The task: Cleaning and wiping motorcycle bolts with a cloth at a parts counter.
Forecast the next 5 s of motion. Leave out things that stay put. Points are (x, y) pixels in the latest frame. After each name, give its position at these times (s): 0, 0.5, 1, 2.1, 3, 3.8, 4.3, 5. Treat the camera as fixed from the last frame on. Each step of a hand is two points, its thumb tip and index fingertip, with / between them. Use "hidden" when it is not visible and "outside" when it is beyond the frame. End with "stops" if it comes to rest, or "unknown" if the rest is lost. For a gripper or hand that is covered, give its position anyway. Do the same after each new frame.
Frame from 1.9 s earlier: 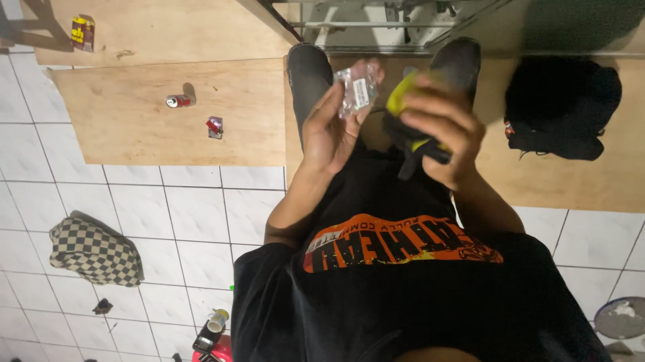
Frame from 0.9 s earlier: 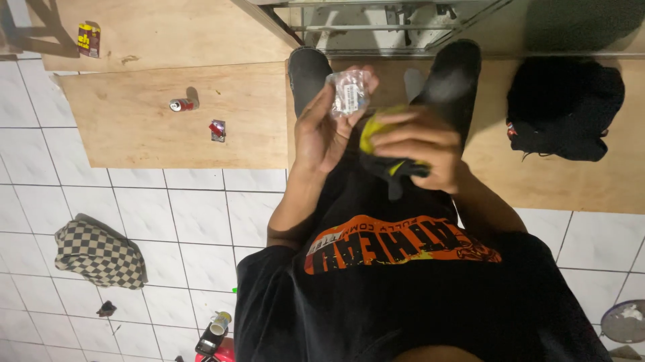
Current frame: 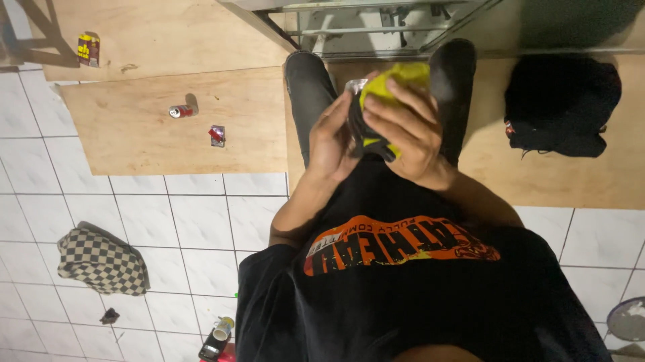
small clear plastic bolt packet: (356, 87) (358, 106) (369, 118) (358, 85) (362, 112) (346, 97) (342, 96) (365, 113)
yellow and black cloth: (389, 106) (412, 92) (423, 150) (379, 113) (401, 82) (378, 109) (379, 100) (415, 79)
left hand: (346, 96)/(373, 83) (341, 96)/(362, 86) (360, 114)/(381, 113) (341, 100)/(351, 79) (361, 127)/(352, 92) (344, 110)/(342, 84) (340, 111)/(339, 87) (358, 124)/(357, 93)
right hand: (371, 132)/(370, 110) (378, 127)/(387, 110) (423, 144)/(419, 98) (373, 135)/(367, 119) (385, 105)/(383, 92) (373, 144)/(363, 134) (368, 142)/(358, 129) (395, 107)/(389, 100)

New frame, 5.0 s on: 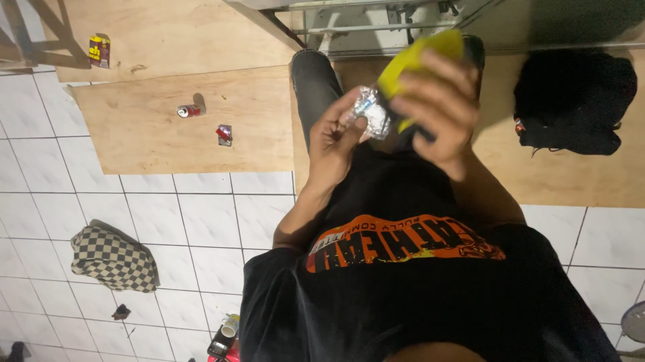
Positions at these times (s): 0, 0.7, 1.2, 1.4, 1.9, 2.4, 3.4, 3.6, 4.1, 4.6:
small clear plastic bolt packet: (370, 113) (369, 120) (327, 83) (328, 82) (374, 128) (353, 84) (360, 101) (355, 111) (342, 99) (348, 88)
yellow and black cloth: (419, 78) (395, 76) (379, 116) (400, 131) (420, 91) (415, 80) (411, 86) (397, 89) (383, 114) (382, 102)
left hand: (363, 124)/(362, 93) (360, 126)/(360, 96) (318, 94)/(317, 73) (315, 92)/(316, 71) (338, 120)/(360, 93) (335, 100)/(348, 89) (341, 105)/(358, 107) (335, 108)/(357, 104) (321, 94)/(346, 87) (331, 95)/(347, 96)
right hand: (399, 107)/(393, 100) (393, 90)/(390, 81) (364, 142)/(362, 127) (409, 129)/(389, 115) (391, 154)/(391, 133) (399, 117)/(395, 96) (394, 112)/(388, 94) (381, 104)/(379, 94) (371, 139)/(364, 130) (370, 131)/(366, 112)

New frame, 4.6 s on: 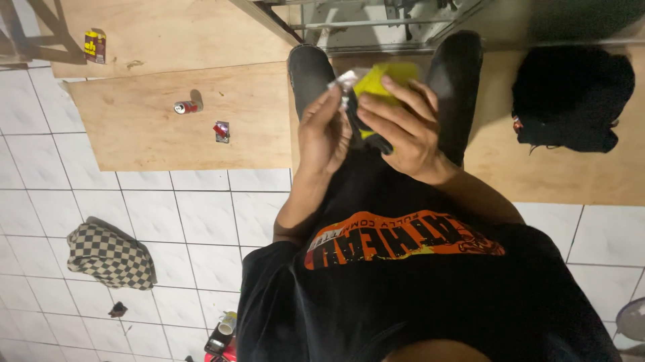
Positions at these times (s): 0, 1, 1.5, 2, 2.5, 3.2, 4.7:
small clear plastic bolt packet: (347, 86) (351, 113) (342, 106) (348, 99) (336, 90) (324, 75) (344, 97)
yellow and black cloth: (381, 101) (396, 102) (378, 107) (386, 106) (367, 109) (354, 114) (384, 98)
left hand: (329, 93)/(345, 95) (335, 105)/(356, 101) (327, 100)/(348, 98) (343, 107)/(361, 99) (317, 97)/(337, 94) (301, 88)/(323, 76) (320, 92)/(342, 93)
right hand: (369, 130)/(365, 111) (384, 126)/(374, 111) (370, 128)/(363, 113) (371, 138)/(362, 126) (359, 139)/(350, 124) (348, 143)/(340, 134) (391, 86)/(384, 77)

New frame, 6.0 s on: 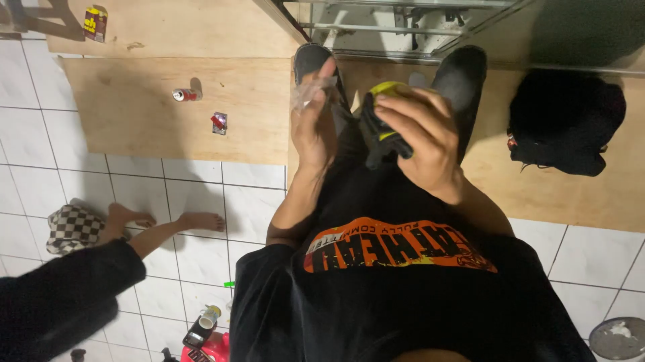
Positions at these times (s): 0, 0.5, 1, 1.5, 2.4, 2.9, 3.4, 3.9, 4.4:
small clear plastic bolt packet: (310, 94) (355, 96) (355, 92) (364, 102) (372, 115) (370, 101) (362, 107) (361, 98) (360, 88)
yellow and black cloth: (383, 123) (414, 103) (396, 103) (421, 87) (436, 96) (445, 90) (397, 109) (392, 130) (416, 149)
left hand: (317, 93)/(329, 72) (329, 98)/(351, 81) (334, 101)/(362, 84) (340, 101)/(365, 87) (358, 111)/(375, 99) (349, 106)/(369, 92) (345, 107)/(377, 105) (348, 108)/(380, 106) (342, 92)/(360, 72)
right hand: (390, 125)/(381, 105) (414, 102)/(409, 87) (374, 123)/(368, 102) (386, 114)/(387, 92) (454, 81)/(471, 65) (453, 75)/(483, 56) (398, 96)/(419, 82) (393, 107)/(411, 90) (411, 139)/(430, 116)

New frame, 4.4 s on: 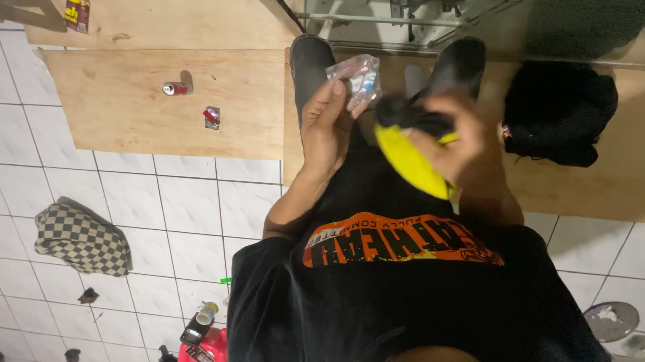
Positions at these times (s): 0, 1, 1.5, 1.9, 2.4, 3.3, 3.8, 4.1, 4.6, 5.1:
small clear plastic bolt packet: (356, 80) (393, 115) (377, 75) (361, 74) (370, 79) (380, 74) (370, 72) (365, 77) (371, 68) (371, 69)
yellow and black cloth: (413, 143) (424, 141) (404, 112) (397, 113) (405, 97) (426, 76) (441, 61) (397, 92) (417, 79) (417, 80)
left hand: (338, 86)/(356, 65) (372, 110)/(396, 85) (361, 95)/(379, 79) (363, 85)/(387, 76) (371, 76)/(393, 65) (361, 71)/(386, 59) (357, 58)/(376, 31) (360, 66)/(380, 38) (354, 59)/(381, 42) (352, 59)/(381, 43)
right hand: (408, 132)/(427, 108) (402, 144)/(407, 117) (417, 97)/(437, 85) (414, 93)/(433, 84) (419, 75)/(432, 63) (441, 59)/(455, 46) (449, 46)/(471, 37) (411, 74)/(423, 59) (424, 56)/(442, 44) (421, 57)/(440, 45)

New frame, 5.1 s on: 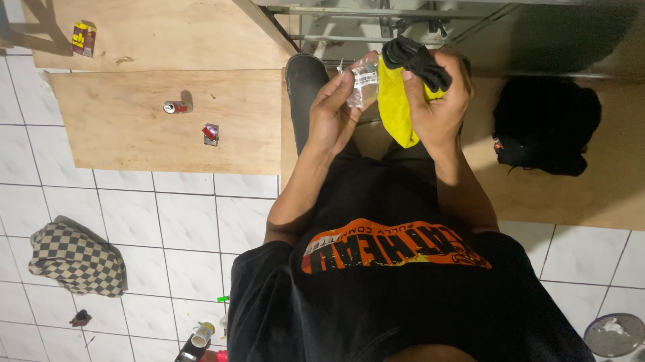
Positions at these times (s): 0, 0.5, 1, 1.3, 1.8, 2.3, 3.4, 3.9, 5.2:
yellow and black cloth: (406, 90) (406, 89) (407, 86) (409, 91) (414, 93) (414, 97) (407, 76) (407, 105) (417, 118)
left hand: (345, 73)/(371, 58) (346, 71)/(373, 57) (348, 71)/(374, 54) (349, 69)/(375, 52) (346, 68)/(377, 51) (345, 73)/(374, 55) (337, 71)/(371, 47) (349, 78)/(380, 65) (336, 63)/(365, 42)
right hand: (409, 69)/(426, 58) (409, 69)/(426, 57) (413, 68)/(432, 57) (415, 68)/(435, 53) (419, 66)/(439, 48) (417, 71)/(437, 53) (386, 135)/(366, 118) (427, 92)/(427, 50) (432, 120)/(424, 88)

